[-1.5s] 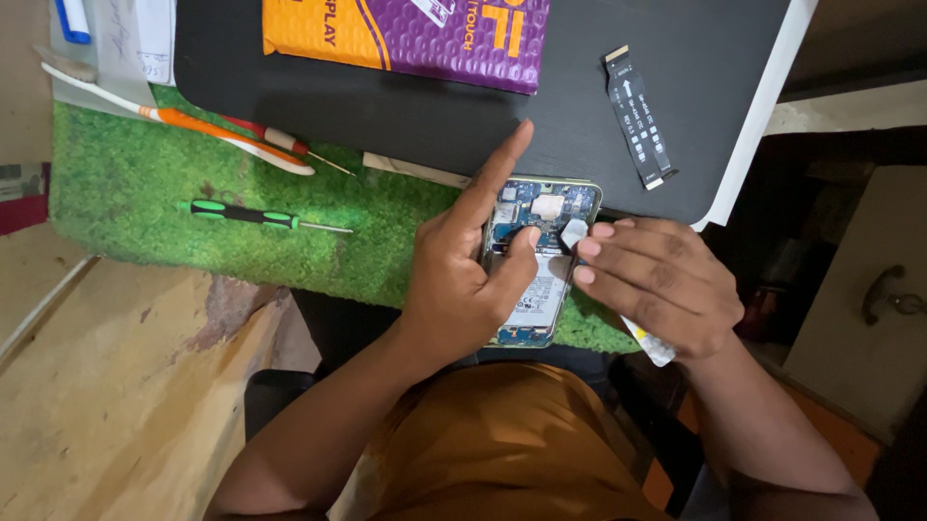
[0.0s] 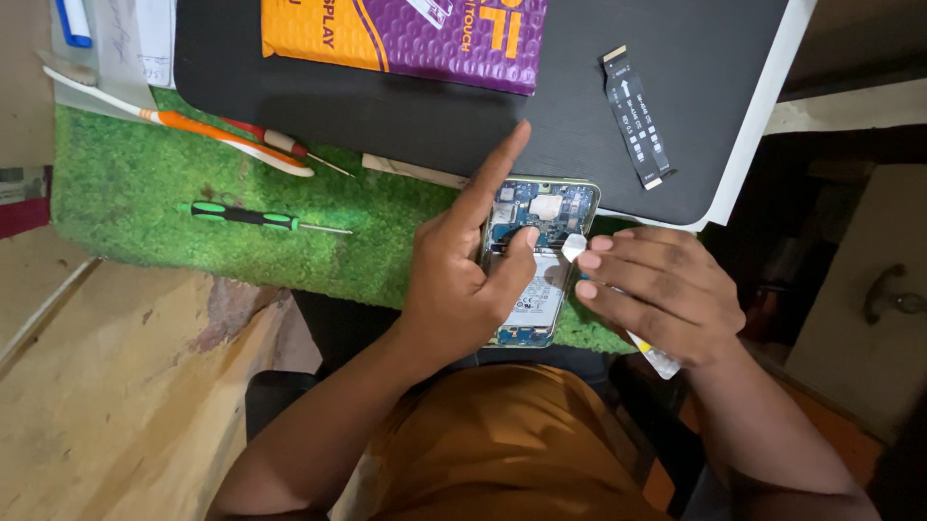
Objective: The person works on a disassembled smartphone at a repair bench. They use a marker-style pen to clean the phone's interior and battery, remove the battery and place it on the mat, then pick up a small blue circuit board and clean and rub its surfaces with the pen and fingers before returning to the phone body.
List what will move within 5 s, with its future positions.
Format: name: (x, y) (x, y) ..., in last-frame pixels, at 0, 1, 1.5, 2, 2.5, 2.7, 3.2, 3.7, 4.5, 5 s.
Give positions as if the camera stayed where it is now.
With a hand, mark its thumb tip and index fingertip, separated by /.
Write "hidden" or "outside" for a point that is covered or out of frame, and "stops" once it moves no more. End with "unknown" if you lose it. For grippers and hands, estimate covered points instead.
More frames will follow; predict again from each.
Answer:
pen-like flat metal pry tool: (623, 314) (619, 297) (618, 296) (617, 297) (617, 281) (616, 280) (619, 286) (619, 285) (603, 304) (599, 303)
small blue circuit board: (524, 336) (526, 337) (529, 337) (527, 336) (527, 336) (526, 337) (526, 337) (526, 337) (530, 336) (544, 340)
left hand: (528, 235)/(520, 133) (533, 236)/(522, 133) (533, 239)/(522, 135) (532, 238)/(520, 137) (530, 238)/(521, 135) (532, 236)/(522, 133) (532, 237)/(518, 135) (532, 236)/(519, 137) (518, 233)/(527, 133) (528, 238)/(544, 160)
right hand: (575, 281)/(578, 279) (572, 279)/(577, 264) (573, 279)/(578, 262) (570, 281)/(574, 260) (578, 275)/(577, 255) (575, 274)/(576, 253) (577, 277)/(580, 252) (576, 275)/(580, 251) (562, 292)/(563, 281) (562, 293)/(562, 286)

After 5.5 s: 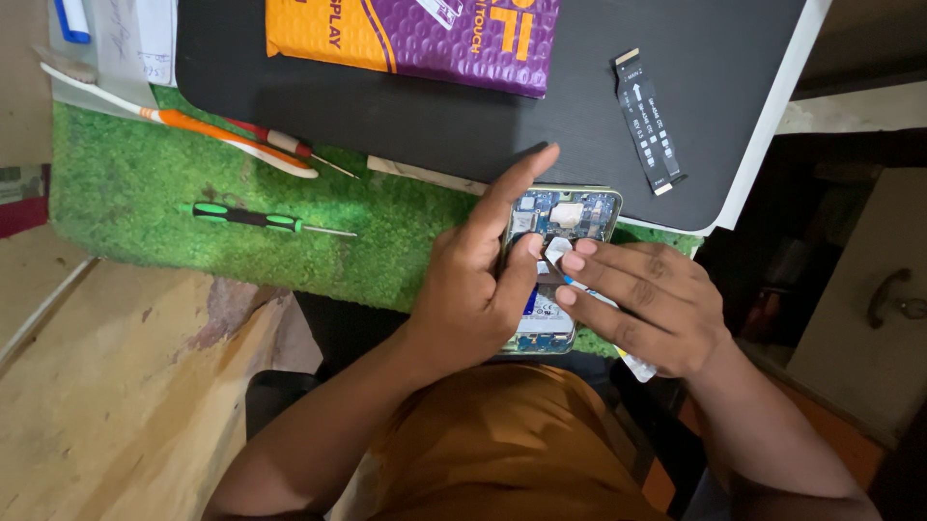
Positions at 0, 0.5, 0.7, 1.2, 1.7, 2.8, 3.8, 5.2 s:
opened smartphone body: (553, 269) (552, 269) (553, 268) (553, 269) (551, 267) (563, 259) (565, 259) (517, 211)
pen-like flat metal pry tool: (601, 304) (600, 301) (602, 301) (603, 299) (601, 300) (658, 248) (653, 231) (665, 244)
white phone battery with blue sticker: (545, 304) (544, 304) (544, 303) (543, 303) (542, 301) (562, 295) (565, 296) (533, 240)
small blue circuit board: (545, 342) (544, 341) (544, 341) (543, 340) (542, 340) (572, 329) (572, 330) (560, 281)
left hand: (530, 240)/(544, 152) (528, 242)/(543, 148) (531, 238)/(545, 146) (530, 239)/(541, 154) (529, 236)/(544, 148) (528, 256)/(530, 160) (531, 252)/(526, 151) (480, 210)/(461, 123)
right hand: (568, 299)/(562, 286) (571, 296)/(564, 281) (569, 299)/(566, 286) (572, 295)/(565, 281) (573, 301)/(568, 287) (632, 244)/(623, 224) (629, 234)/(618, 215) (634, 232)/(628, 216)

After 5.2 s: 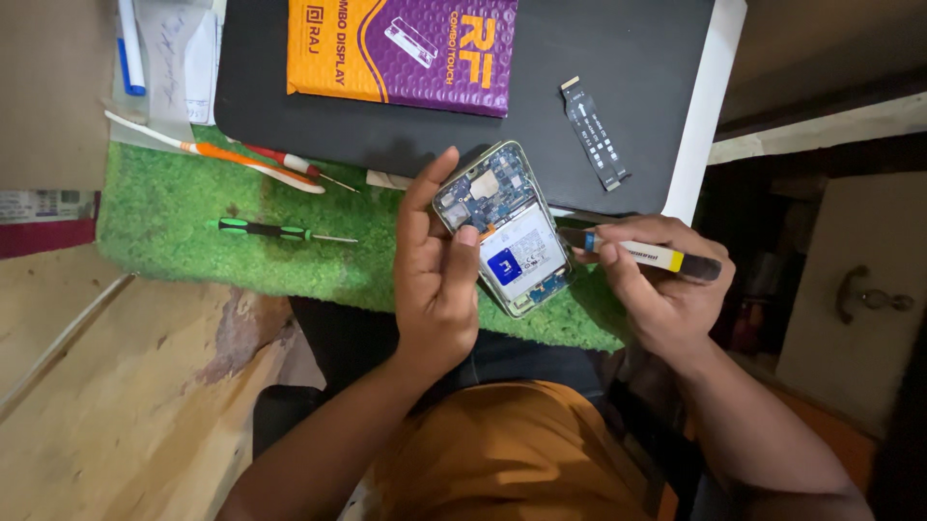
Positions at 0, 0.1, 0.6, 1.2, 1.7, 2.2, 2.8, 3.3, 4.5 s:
opened smartphone body: (503, 227) (503, 228) (502, 226) (498, 223) (491, 220) (496, 225) (486, 219) (492, 217) (474, 194)
pen-like flat metal pry tool: (640, 253) (641, 254) (640, 250) (625, 264) (640, 257) (630, 251) (703, 230) (712, 175) (611, 254)
white phone battery with blue sticker: (519, 252) (519, 253) (518, 251) (514, 248) (508, 246) (528, 267) (604, 213) (548, 133) (548, 133)
small blue circuit board: (546, 288) (546, 289) (547, 287) (546, 283) (549, 281) (543, 304) (537, 278) (535, 278) (544, 268)
left hand: (469, 228)/(449, 154) (470, 230)/(449, 154) (471, 229)/(448, 155) (466, 225)/(439, 151) (447, 220)/(413, 144) (467, 226)/(438, 156) (450, 224)/(424, 158) (457, 214)/(434, 143) (525, 283)/(449, 166)
right hand: (612, 244)/(605, 230) (610, 245)/(603, 231) (611, 240)/(604, 227) (592, 260)/(591, 251) (605, 247)/(602, 235) (606, 249)/(597, 239) (648, 218)/(674, 207) (678, 160)/(696, 145) (569, 269)/(577, 236)

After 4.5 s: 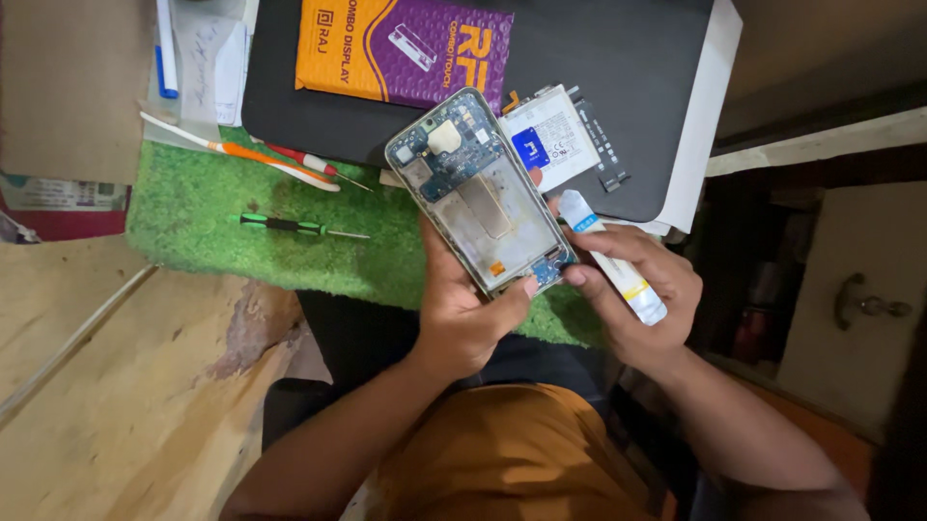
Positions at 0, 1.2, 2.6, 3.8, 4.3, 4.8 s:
opened smartphone body: (481, 197) (501, 230) (442, 203) stops
pen-like flat metal pry tool: (613, 258) (636, 274) (619, 259) (604, 252) (593, 246) (588, 244)
small blue circuit board: (547, 269) (550, 291) (524, 268) stops
left hand: (529, 283)/(457, 169) (533, 307)/(516, 213) (508, 253)/(474, 193) (510, 252)/(459, 191) (515, 252)/(466, 192) (508, 252)/(458, 187)
right hand: (572, 272)/(580, 239) (587, 272)/(592, 260) (612, 264)/(611, 242) (605, 250)/(594, 243) (601, 243)/(586, 232) (595, 240)/(581, 229)

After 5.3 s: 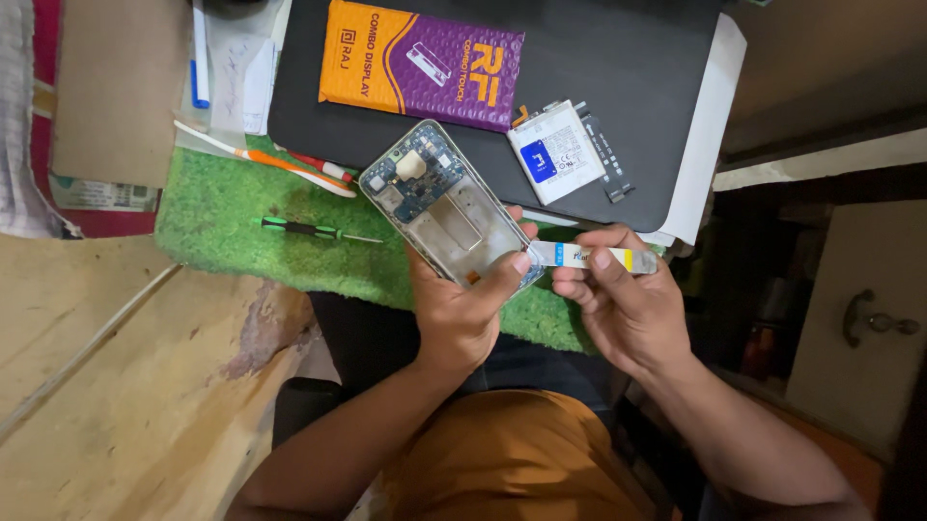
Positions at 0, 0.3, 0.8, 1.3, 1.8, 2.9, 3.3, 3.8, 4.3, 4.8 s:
opened smartphone body: (450, 211) (453, 210) (453, 211) (457, 211) (466, 213) (546, 263) (586, 284) (557, 255) (520, 214) (522, 205)
pen-like flat metal pry tool: (594, 258) (594, 257) (597, 254) (584, 260) (629, 276) (613, 284) (613, 283) (620, 282) (680, 276) (778, 243)
thin antenna cables: hidden hidden hidden hidden hidden (557, 268) (563, 269) (570, 270) (607, 241) (720, 185)
left hand: (519, 261)/(469, 197) (516, 259)/(470, 194) (500, 258)/(460, 195) (510, 264)/(477, 201) (514, 265)/(485, 202) (534, 296)/(540, 239) (569, 310)/(567, 256) (535, 297)/(548, 233) (515, 279)/(503, 203) (502, 267)/(501, 185)
right hand: (605, 252)/(586, 242) (607, 252)/(588, 242) (605, 251)/(590, 238) (597, 253)/(577, 245) (652, 228)/(622, 273) (559, 284)/(570, 265) (568, 285)/(573, 265) (577, 286)/(590, 278) (632, 288)/(637, 290) (732, 258)/(730, 265)

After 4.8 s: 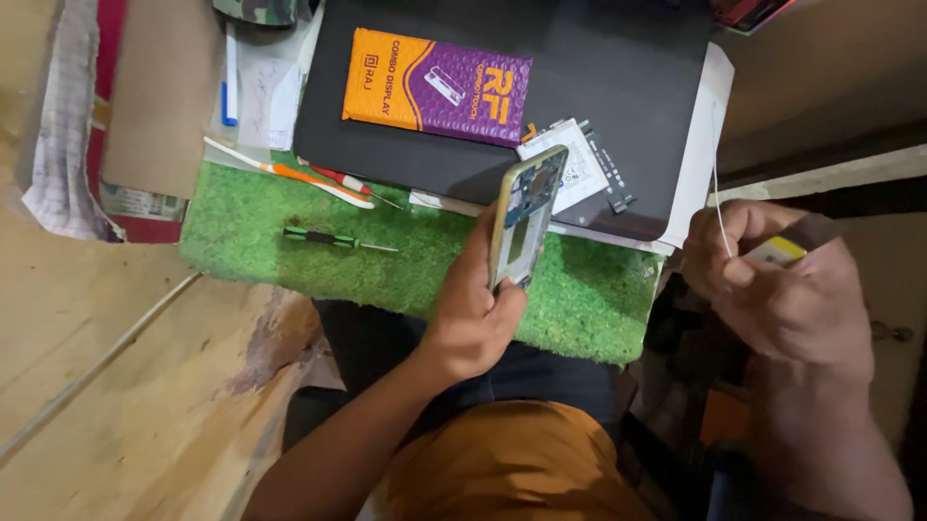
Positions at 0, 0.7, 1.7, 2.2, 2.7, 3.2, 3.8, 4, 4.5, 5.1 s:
opened smartphone body: (527, 220) (477, 204) (492, 214) (499, 210) (493, 208) (498, 212) (492, 207) (492, 209) (503, 217) (515, 218)
pen-like flat metal pry tool: (775, 252) (611, 181) (658, 278) (706, 249) (656, 284) (657, 255) (633, 291) (649, 275) (646, 250) (647, 254)
thin antenna cables: (717, 195) (575, 149) (584, 155) stops
small blue circuit board: hidden (513, 269) (537, 287) (551, 287) (548, 283) (550, 289) (547, 275) (547, 278) (553, 295) (561, 306)
left hand: (508, 280)/(506, 201) (500, 255)/(483, 189) (438, 224)/(514, 181) (529, 295)/(497, 181) (525, 295)/(497, 188) (524, 298)/(502, 187) (524, 294)/(492, 187) (522, 298)/(492, 189) (527, 300)/(506, 192) (533, 310)/(519, 195)
right hand: (732, 267)/(730, 274) (596, 204)/(606, 183) (639, 264)/(599, 257) (745, 236)/(688, 242) (618, 279)/(627, 265) (624, 260)/(630, 252) (600, 284)/(610, 275) (607, 269)/(616, 263) (619, 257)/(625, 246) (630, 272)/(632, 254)

